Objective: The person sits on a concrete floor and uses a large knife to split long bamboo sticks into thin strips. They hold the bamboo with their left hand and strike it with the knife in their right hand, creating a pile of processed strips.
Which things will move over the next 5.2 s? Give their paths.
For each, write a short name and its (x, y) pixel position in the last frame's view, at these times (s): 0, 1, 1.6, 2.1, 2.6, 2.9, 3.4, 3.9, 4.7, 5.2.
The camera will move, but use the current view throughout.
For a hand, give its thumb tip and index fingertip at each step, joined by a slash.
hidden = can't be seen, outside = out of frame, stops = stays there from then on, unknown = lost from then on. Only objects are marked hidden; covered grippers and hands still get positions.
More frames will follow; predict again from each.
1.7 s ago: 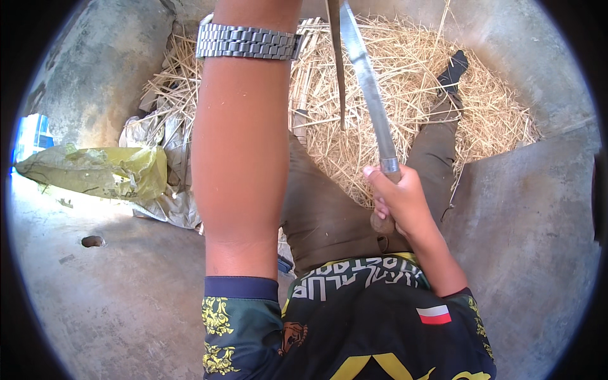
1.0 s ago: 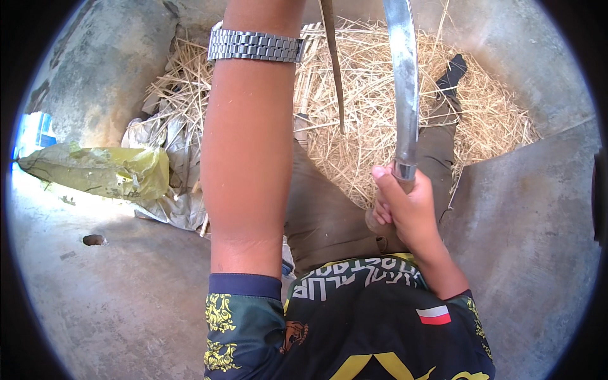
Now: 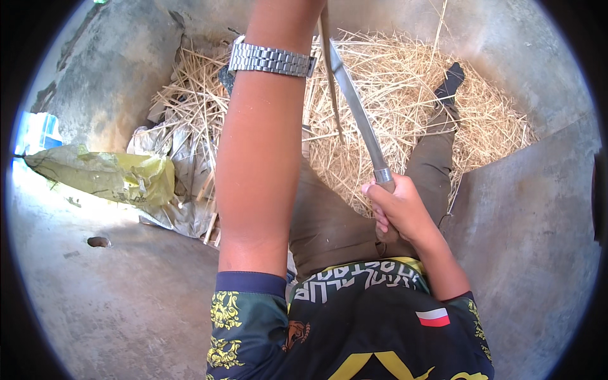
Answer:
large knife with wooden handle: (371, 142) (380, 144) (415, 116) (425, 111) (412, 113) (406, 112) (364, 110) (358, 163) (348, 144) (370, 151)
long thin bamboo strip: (326, 43) (328, 39) (321, 37) (326, 38) (321, 38) (321, 43) (325, 45) (324, 55) (271, 37) (207, 52)
right hand: (372, 179)/(380, 188) (372, 193)/(380, 197) (381, 172)/(388, 180) (381, 171)/(389, 180) (378, 174)/(386, 188) (383, 163)/(390, 178) (361, 149)/(374, 161) (364, 180)/(365, 185) (355, 172)/(358, 178) (368, 165)/(368, 170)

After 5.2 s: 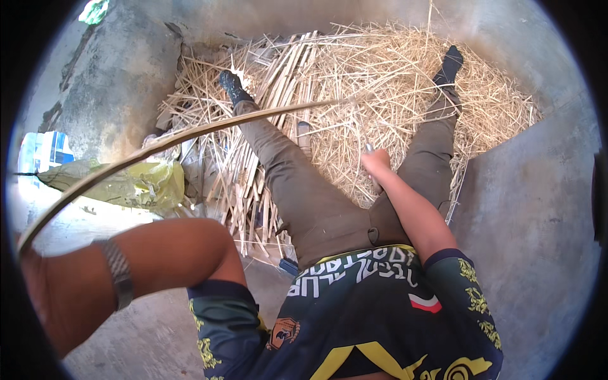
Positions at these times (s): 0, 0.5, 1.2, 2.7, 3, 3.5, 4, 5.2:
large knife with wooden handle: (367, 142) (369, 120) (326, 131) (397, 93) (400, 91) (362, 152) (366, 153) (354, 127)
long thin bamboo strip: (172, 82) (112, 127) outside (446, 94) (427, 106) (208, 104) (235, 56) (303, 54)
right hand: (366, 157)/(367, 162) (366, 143)/(367, 144) (330, 156)/(337, 162) (381, 117)/(376, 124) (380, 119)/(380, 125) (353, 163)/(358, 166) (363, 168)/(371, 172) (355, 152)/(361, 160)

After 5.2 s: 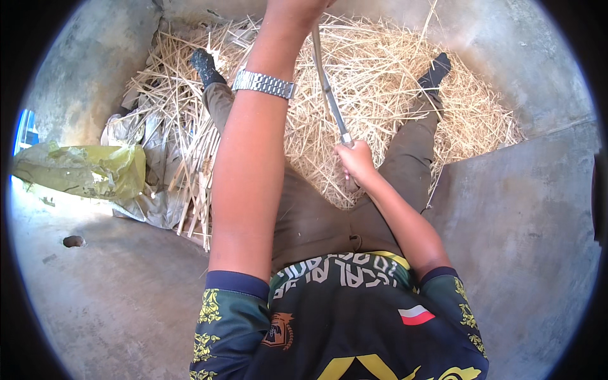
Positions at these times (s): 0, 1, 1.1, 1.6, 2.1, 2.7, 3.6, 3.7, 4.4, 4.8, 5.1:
large knife with wooden handle: (339, 122) (323, 117) (326, 126) (332, 121) (368, 114) (281, 88) (292, 132) (304, 123) (337, 108) (332, 112) (359, 108)
long thin bamboo strip: (316, 33) (277, 17) (275, 15) (208, 25) (148, 99) outside (208, 156) (207, 163) (177, 148) (172, 143) (151, 189)
right hand: (337, 148)/(342, 157) (323, 150)/(323, 154) (329, 156)/(330, 160) (332, 150)/(332, 152) (352, 131)/(352, 139) (302, 143)/(306, 148) (308, 149)/(311, 148) (314, 148)/(316, 148) (335, 127)/(335, 127) (340, 128)/(341, 127) (355, 131)/(355, 137)

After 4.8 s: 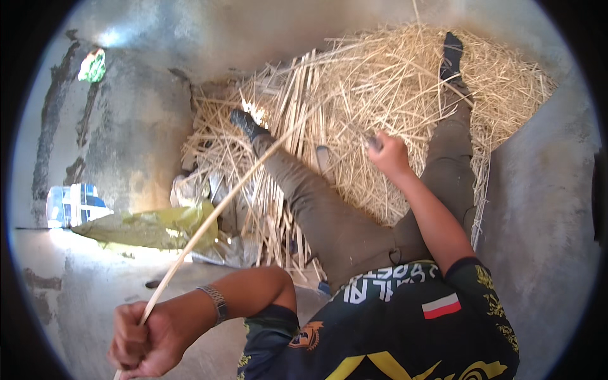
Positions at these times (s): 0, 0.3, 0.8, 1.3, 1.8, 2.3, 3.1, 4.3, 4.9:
large knife with wooden handle: (364, 136) (390, 122) (349, 122) (356, 142) (351, 143) (361, 146) (363, 113) (349, 110) (326, 135)
long thin bamboo strip: (220, 207) (209, 243) (224, 119) (285, 100) (260, 92) (265, 92) (253, 106) (292, 99) (208, 117)
left hand: (120, 379)/(135, 363) (98, 375)/(121, 364) (179, 117)/(213, 119) (211, 55)/(239, 63) (197, 65)/(226, 66) (191, 58)/(219, 65) (174, 85)/(199, 83) (204, 41)/(232, 51) (120, 132)/(158, 124)
right hand: (375, 149)/(376, 147) (393, 146)/(396, 151) (361, 158)/(368, 165) (369, 166)/(374, 173) (356, 168)/(364, 170) (366, 169)/(370, 173) (355, 142)/(362, 151) (340, 135)/(347, 143) (353, 159)/(357, 161)

